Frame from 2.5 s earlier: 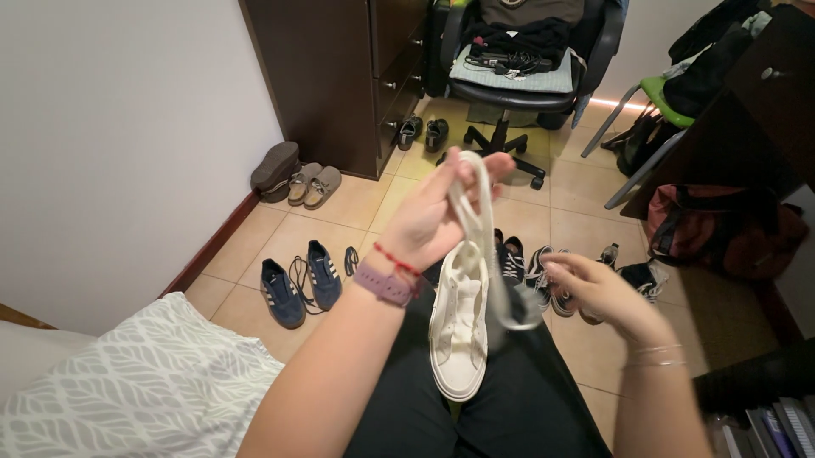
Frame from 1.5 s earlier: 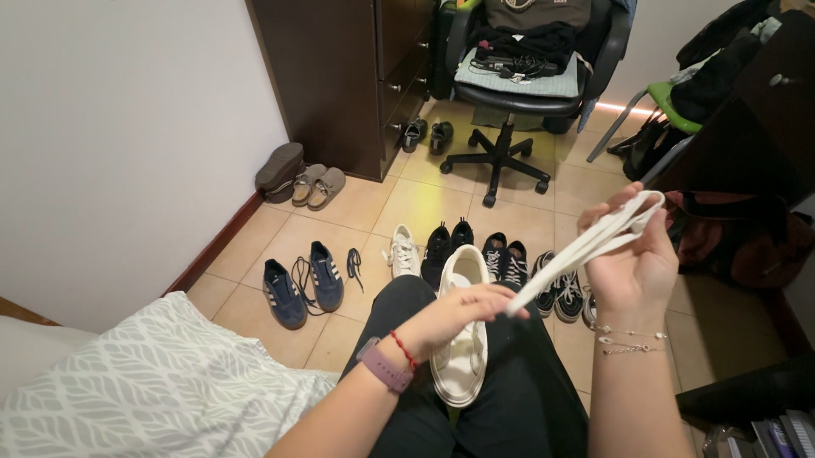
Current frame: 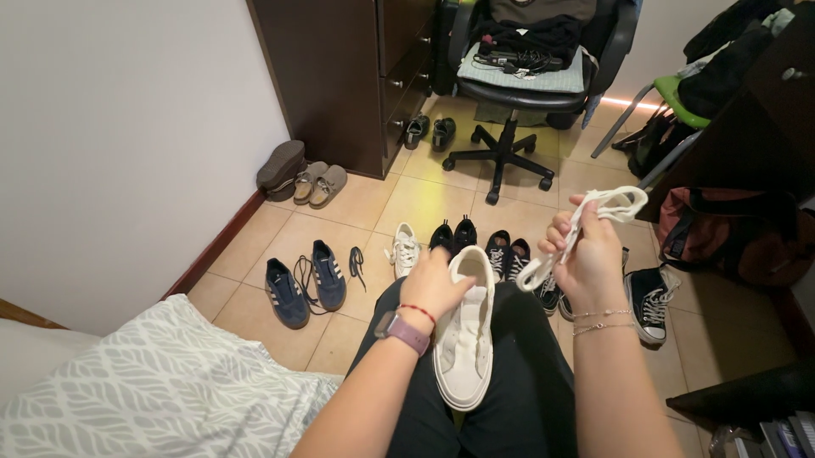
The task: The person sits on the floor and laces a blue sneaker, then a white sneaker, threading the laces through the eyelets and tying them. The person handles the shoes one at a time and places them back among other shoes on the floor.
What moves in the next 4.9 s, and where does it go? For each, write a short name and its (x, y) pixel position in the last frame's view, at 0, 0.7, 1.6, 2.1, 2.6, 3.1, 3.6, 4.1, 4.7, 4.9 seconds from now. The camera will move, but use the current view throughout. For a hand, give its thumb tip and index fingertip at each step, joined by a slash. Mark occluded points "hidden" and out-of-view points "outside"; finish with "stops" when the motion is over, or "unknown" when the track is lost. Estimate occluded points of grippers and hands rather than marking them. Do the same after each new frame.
white shoelace: (581, 223) (551, 222) (526, 289) (531, 319) (476, 263) (504, 239) (477, 244) (396, 231) stops
white sneaker without laces: (465, 328) (474, 295) (391, 296) (411, 276) (442, 255) (454, 252) (442, 241) (441, 240) (422, 252) (375, 242)
white laced sneaker: (406, 253) (406, 253) (406, 253) (406, 253) (406, 253) (406, 253) (406, 253) (513, 254) (504, 265) (503, 278)
white shoelace: (405, 257) (405, 257) (405, 257) (405, 257) (405, 257) (405, 257) (405, 257) (506, 262) (501, 274) (499, 285)
left hand: (480, 282)/(449, 264) (459, 266)/(452, 281) (385, 275)/(377, 283) (404, 261)/(396, 266) (450, 304)/(446, 262) (457, 319)/(470, 277) (438, 302)/(453, 267) (435, 303)/(450, 266) (427, 315)/(430, 281) (406, 329)/(406, 303)
right hand: (593, 202)/(575, 202) (565, 226)/(549, 217) (542, 302)/(534, 306) (533, 344)/(527, 343) (476, 273)/(475, 275) (507, 259)/(513, 244) (485, 261)/(493, 239) (518, 242)/(536, 221) (505, 268)/(513, 261) (505, 281)/(514, 273)

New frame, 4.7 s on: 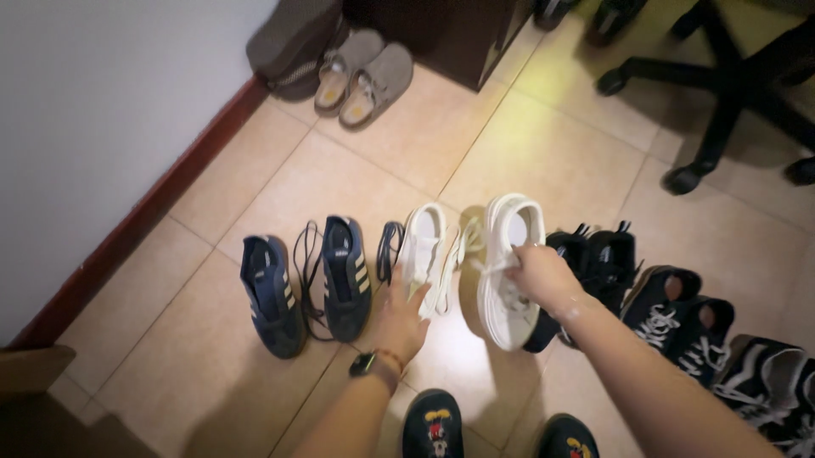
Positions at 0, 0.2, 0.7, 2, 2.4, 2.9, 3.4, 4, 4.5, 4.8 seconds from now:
white sneaker without laces: (422, 260) (367, 255) stops
white laced sneaker: (511, 272) (510, 289) (474, 303) (469, 338) (465, 335) (462, 326) (460, 318) stops
white shoelace: (507, 282) (506, 296) (468, 318) (462, 335) (460, 321) (460, 318) (457, 313) (460, 316) (465, 310) (456, 304)
left hand: (426, 321)/(430, 284) (404, 335)/(403, 308) (468, 300)/(466, 271) (466, 337)/(464, 317) (444, 304)/(447, 305) (429, 259)/(428, 255) (447, 278)/(446, 280) (451, 289)/(465, 288) (446, 283)/(456, 285) (443, 280)/(453, 284)
right hand: (509, 271)/(518, 264) (510, 287)/(519, 278) (485, 283)/(493, 273) (468, 323)/(474, 315) (480, 316)/(471, 298) (484, 304)/(485, 293) (473, 314)/(479, 311) (470, 311)/(474, 306) (516, 288)/(515, 293) (484, 303)/(489, 280)

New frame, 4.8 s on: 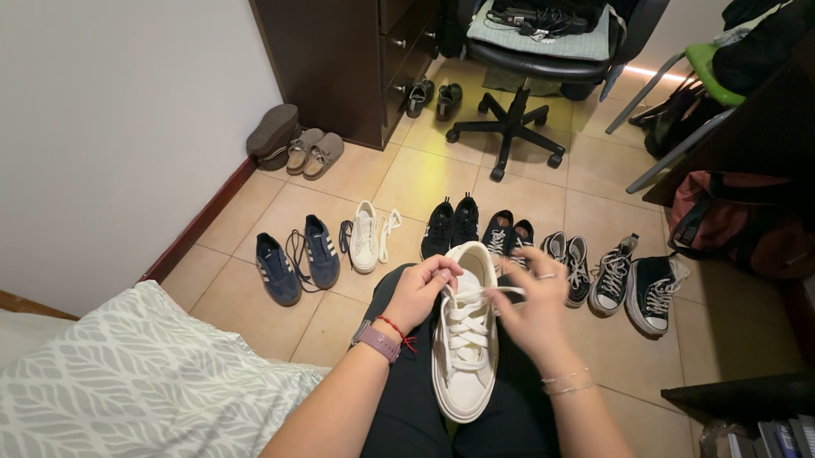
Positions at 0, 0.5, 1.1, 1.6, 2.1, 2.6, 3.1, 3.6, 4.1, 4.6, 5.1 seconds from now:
white laced sneaker: (465, 332) (464, 333) (473, 338) (471, 341) (473, 336) (474, 337) (478, 334) (477, 340) stops
white shoelace: (469, 321) (468, 320) (486, 312) (482, 316) (500, 323) (486, 337) (479, 330) (465, 330) (464, 326) (442, 320) (430, 315)
left hand: (448, 271)/(458, 275) (452, 275)/(459, 273) (461, 307)/(473, 292) (453, 308)/(468, 294) (482, 330)/(476, 314) (492, 309)/(487, 306) (473, 290)/(471, 295) (455, 309)/(447, 318) (373, 265)/(370, 297) (343, 255)/(345, 276) (294, 267)/(281, 259)
right hand: (490, 296)/(496, 272) (496, 285)/(503, 285) (563, 277)/(562, 281) (571, 284)/(565, 286) (708, 273)/(665, 273) (494, 329)/(509, 315) (502, 322)/(503, 298) (480, 324)/(489, 303) (493, 323)/(499, 304) (498, 318)/(504, 300) (494, 320)/(495, 295)

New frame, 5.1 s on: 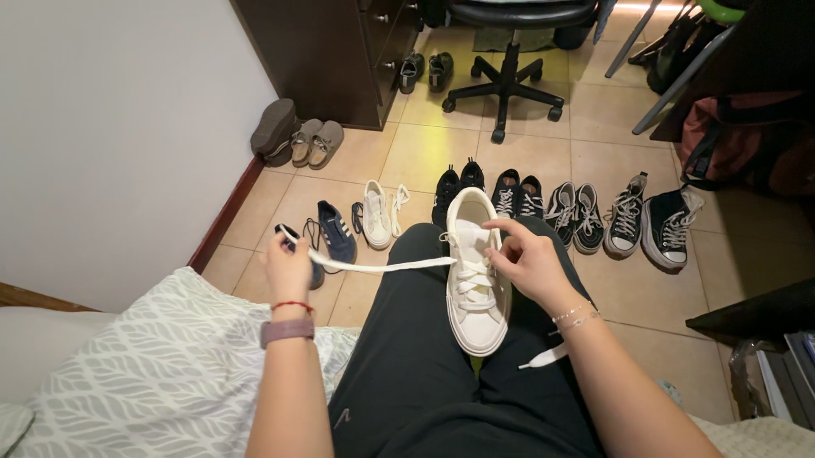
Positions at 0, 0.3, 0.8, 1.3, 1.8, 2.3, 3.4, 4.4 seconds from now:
white shoelace: (433, 263) (469, 282) (468, 274) (480, 262) (489, 261) (493, 258) (474, 277) (453, 264)
left hand: (303, 235)/(289, 230) (429, 251)/(451, 231) (444, 255)/(455, 243) (464, 267)/(462, 248) (464, 270)/(459, 249) (462, 268)/(457, 248) (474, 258)/(469, 255) (390, 224)/(387, 248)
right hand: (487, 252)/(486, 231) (467, 269)/(469, 260) (476, 257)/(476, 251) (506, 232)/(522, 251) (567, 212)/(568, 236) (590, 201)/(593, 246) (474, 265)/(476, 231) (476, 262)/(483, 231)

